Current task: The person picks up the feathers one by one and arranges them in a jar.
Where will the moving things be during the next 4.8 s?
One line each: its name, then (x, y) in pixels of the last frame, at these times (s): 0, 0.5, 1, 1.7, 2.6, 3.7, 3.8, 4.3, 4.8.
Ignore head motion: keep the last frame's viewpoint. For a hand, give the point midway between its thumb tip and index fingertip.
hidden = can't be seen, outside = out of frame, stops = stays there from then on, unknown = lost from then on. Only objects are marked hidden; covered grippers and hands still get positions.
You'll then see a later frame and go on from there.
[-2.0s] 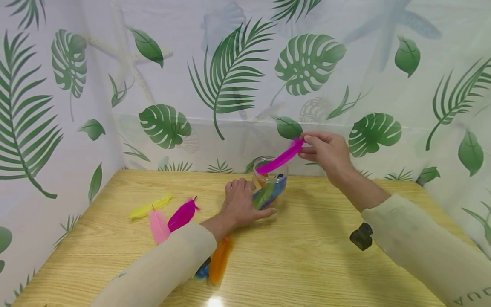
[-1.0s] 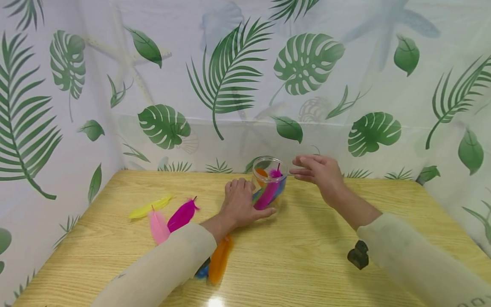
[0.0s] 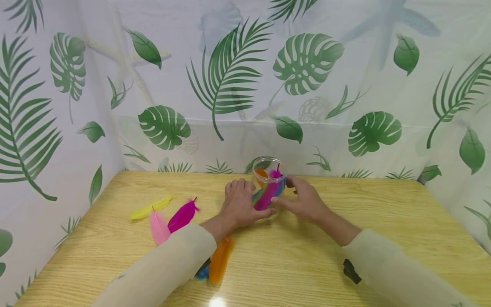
left hand: (270, 197) (270, 198) (271, 198) (270, 197) (255, 196) (241, 210) (240, 216) (243, 223) (242, 222)

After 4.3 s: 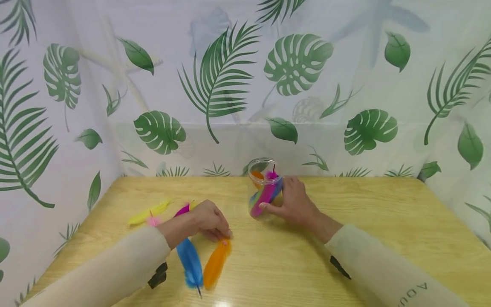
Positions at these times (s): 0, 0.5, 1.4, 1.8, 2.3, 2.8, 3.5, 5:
orange feather: (217, 263) (217, 261) (222, 246) (223, 241) (224, 228) (225, 218) (235, 184) (255, 178)
left hand: (239, 225) (239, 224) (239, 215) (238, 209) (237, 196) (239, 185) (245, 156) (259, 148)

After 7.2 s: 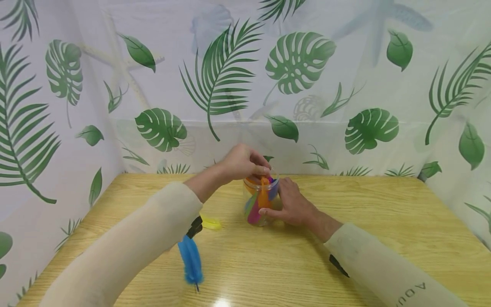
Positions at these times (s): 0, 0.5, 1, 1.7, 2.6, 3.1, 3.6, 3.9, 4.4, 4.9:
left hand: (275, 170) (271, 164) (249, 156) (226, 164) (199, 173) (190, 177) (188, 180) (189, 186) (189, 193) (186, 180)

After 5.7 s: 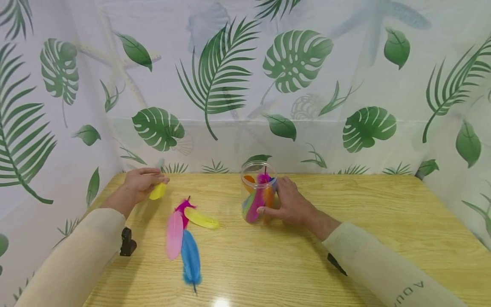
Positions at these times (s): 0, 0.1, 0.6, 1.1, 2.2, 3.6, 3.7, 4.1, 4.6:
yellow feather: (158, 191) (160, 189) (175, 193) (191, 188) (233, 165) (247, 166) (249, 169) (251, 176) (255, 182)
left hand: (178, 172) (179, 172) (188, 167) (202, 163) (235, 138) (251, 133) (253, 137) (256, 145) (260, 150)

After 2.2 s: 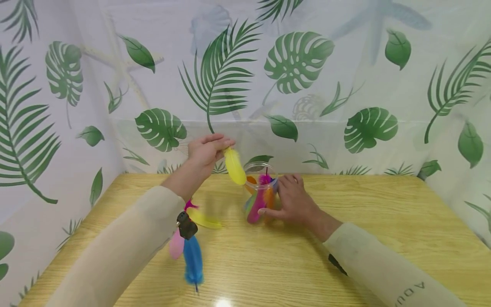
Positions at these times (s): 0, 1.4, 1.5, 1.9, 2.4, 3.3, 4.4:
yellow feather: (235, 165) (248, 166) (251, 169) (253, 177) (256, 182) (257, 188) (249, 204)
left hand: (236, 139) (252, 133) (255, 137) (258, 145) (262, 151) (267, 157) (265, 166)

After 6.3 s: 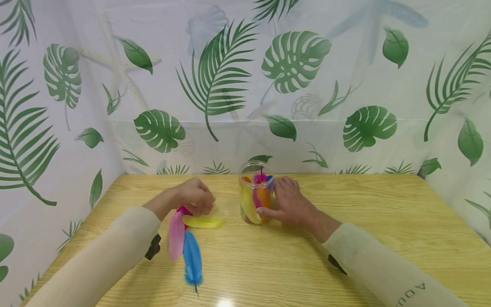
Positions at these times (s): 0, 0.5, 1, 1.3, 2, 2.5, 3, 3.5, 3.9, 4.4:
yellow feather: (203, 222) (206, 226) (209, 226) (214, 227) (223, 216) (221, 218) (221, 219) (222, 219) (222, 218) (220, 212)
left hand: (224, 198) (230, 208) (236, 209) (232, 206) (228, 192) (227, 192) (233, 194) (232, 195) (233, 193) (233, 187)

